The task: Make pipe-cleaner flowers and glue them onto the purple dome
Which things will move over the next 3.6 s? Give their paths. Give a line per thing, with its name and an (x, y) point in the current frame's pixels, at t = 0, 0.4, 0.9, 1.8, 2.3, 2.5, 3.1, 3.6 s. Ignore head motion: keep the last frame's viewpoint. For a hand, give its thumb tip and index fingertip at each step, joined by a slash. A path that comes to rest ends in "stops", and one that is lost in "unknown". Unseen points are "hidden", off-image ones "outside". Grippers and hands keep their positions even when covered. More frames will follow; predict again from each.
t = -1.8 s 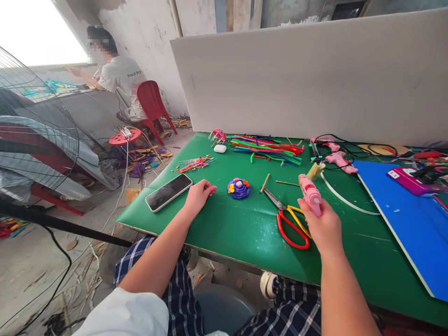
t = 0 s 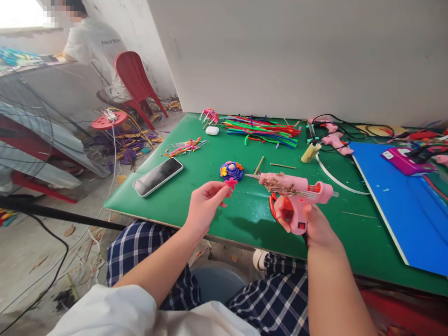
pink hot glue gun: (298, 193) (281, 201) (289, 201) (308, 199) (310, 227) (311, 225) (314, 217) (314, 215)
small pink pipe-cleaner flower: (232, 184) (224, 183) (224, 184) (236, 224) (240, 234) (237, 232) (229, 203) (231, 203)
left hand: (229, 187)/(229, 189) (225, 186)/(224, 191) (225, 188)/(223, 193) (218, 232)/(224, 235) (220, 243)/(226, 243) (219, 241)/(224, 239) (222, 207)/(225, 207) (228, 204)/(228, 198)
right hand: (308, 205)/(272, 189) (276, 216)/(266, 212) unknown

